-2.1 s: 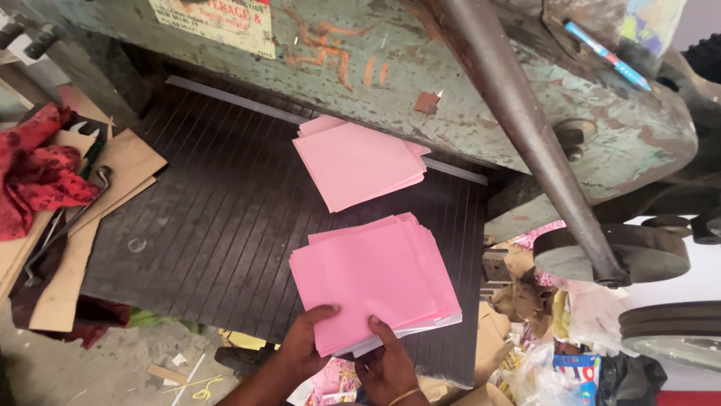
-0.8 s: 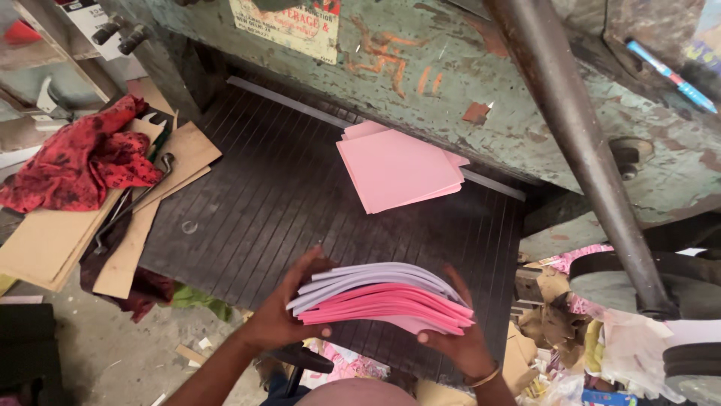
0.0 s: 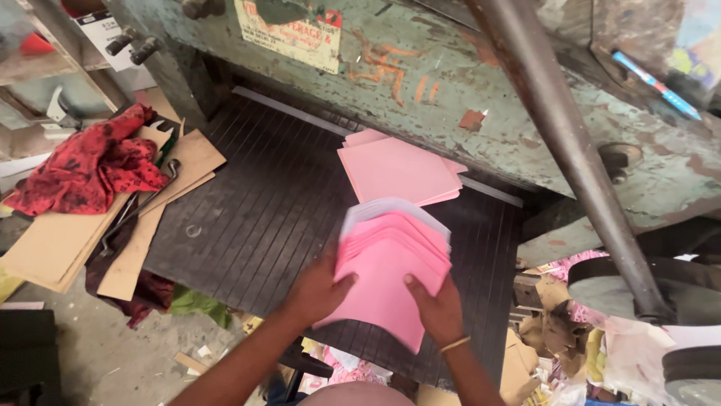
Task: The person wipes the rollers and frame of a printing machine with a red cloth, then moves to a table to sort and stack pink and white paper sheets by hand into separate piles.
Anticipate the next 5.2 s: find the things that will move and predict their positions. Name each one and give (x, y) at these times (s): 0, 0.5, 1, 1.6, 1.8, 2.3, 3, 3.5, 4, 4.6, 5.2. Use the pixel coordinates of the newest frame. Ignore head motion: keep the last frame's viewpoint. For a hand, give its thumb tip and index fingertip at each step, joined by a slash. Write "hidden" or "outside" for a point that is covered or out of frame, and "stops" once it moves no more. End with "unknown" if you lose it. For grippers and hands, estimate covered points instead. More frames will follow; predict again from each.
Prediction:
bright pink and white paper stack: (388, 271) (376, 273) (369, 279) (378, 281) (384, 267) (387, 273) (386, 265) (376, 270) (378, 269) (349, 272) (352, 272)
left hand: (349, 279)/(334, 244) (332, 298)/(307, 223) (322, 298)/(354, 247) (326, 296)/(292, 211) (332, 295)/(311, 215) (340, 246)/(328, 219) (340, 273)/(331, 231) (318, 295)/(292, 221) (338, 292)/(322, 249) (331, 305)/(308, 222) (329, 274)/(312, 215)
right hand: (412, 280)/(423, 264) (414, 305)/(443, 242) (406, 307)/(403, 230) (425, 302)/(443, 240) (424, 298)/(449, 237) (442, 261)/(435, 245) (420, 276)/(419, 254) (413, 308)/(444, 242) (408, 290)/(417, 266) (379, 311)/(369, 226) (365, 281)/(366, 216)

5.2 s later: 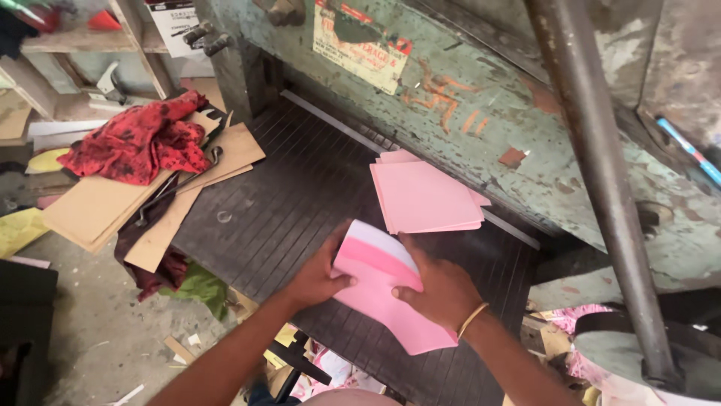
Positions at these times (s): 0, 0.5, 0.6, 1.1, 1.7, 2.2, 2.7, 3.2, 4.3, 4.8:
bright pink and white paper stack: (383, 284) (389, 321) (396, 308) (414, 290) (402, 291) (379, 289) (384, 286) (392, 283) (400, 298) (398, 297)
left hand: (359, 283)/(350, 223) (376, 295)/(373, 282) (376, 296)/(377, 277) (384, 314)/(360, 244) (369, 311)/(361, 248) (363, 315)/(359, 247) (366, 320)/(362, 243) (374, 310)/(365, 238) (357, 299)/(363, 266) (337, 307)/(336, 244)
right hand: (397, 295)/(406, 232) (420, 308)/(414, 302) (429, 305)/(424, 296) (423, 318)/(428, 295) (434, 320)/(435, 250) (387, 313)/(389, 223) (404, 301)/(409, 268) (374, 334)/(364, 273) (437, 318)/(435, 304) (429, 339)/(460, 283)

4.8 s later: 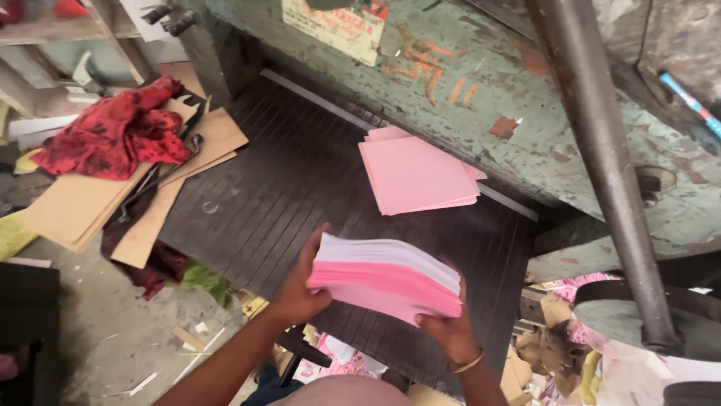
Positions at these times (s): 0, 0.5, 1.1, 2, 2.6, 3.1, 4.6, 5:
bright pink and white paper stack: (385, 279) (383, 274) (389, 283) (386, 277) (368, 277) (470, 295) (490, 267) (490, 267)
metal ring wrench: (161, 180) (161, 180) (161, 180) (161, 180) (161, 175) (365, 261) (498, 286) (498, 286)
left hand: (324, 292)/(320, 229) (328, 286)/(326, 237) (327, 295)/(329, 248) (152, 211)/(154, 203) (147, 192)/(144, 190) (338, 292)/(333, 284) (347, 246)/(335, 226) (392, 137)/(372, 115)
right hand: (419, 318)/(448, 261) (417, 309)/(438, 273) (405, 321)/(409, 308) (419, 292)/(420, 285) (408, 314)/(409, 309) (493, 342)/(487, 334) (455, 169)/(463, 161) (458, 175)/(471, 180)

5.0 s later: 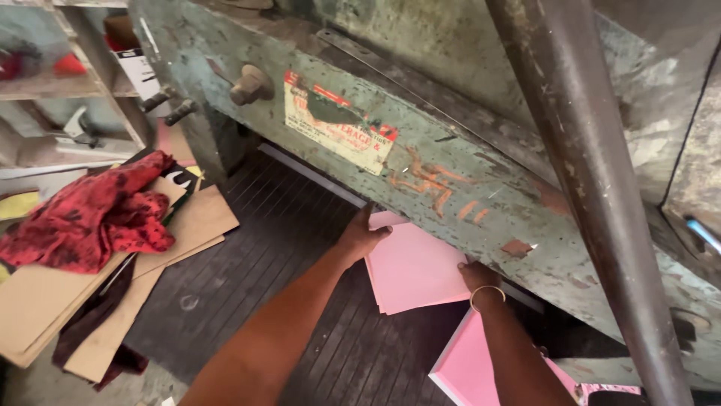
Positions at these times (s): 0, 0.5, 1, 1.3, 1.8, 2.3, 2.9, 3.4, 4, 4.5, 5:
pale pink paper stack: (417, 264) (384, 279) (274, 393) (281, 404) outside (279, 397) (283, 402) outside outside (319, 374) (309, 395)
left hand: (391, 229)/(372, 202) (344, 264)/(340, 250) (219, 380)/(180, 348) outside outside/(226, 402) outside/(232, 404) outside/(229, 404) outside outside outside/(244, 346) outside/(225, 323)
right hand: (459, 263)/(471, 268) (424, 280)/(437, 279) (342, 388)/(374, 356) (359, 370)/(365, 361) (345, 365)/(355, 357) (357, 335)/(380, 337) (334, 365)/(342, 340) (327, 377)/(347, 335) (346, 402)/(339, 398) outside/(372, 366) outside/(385, 338)

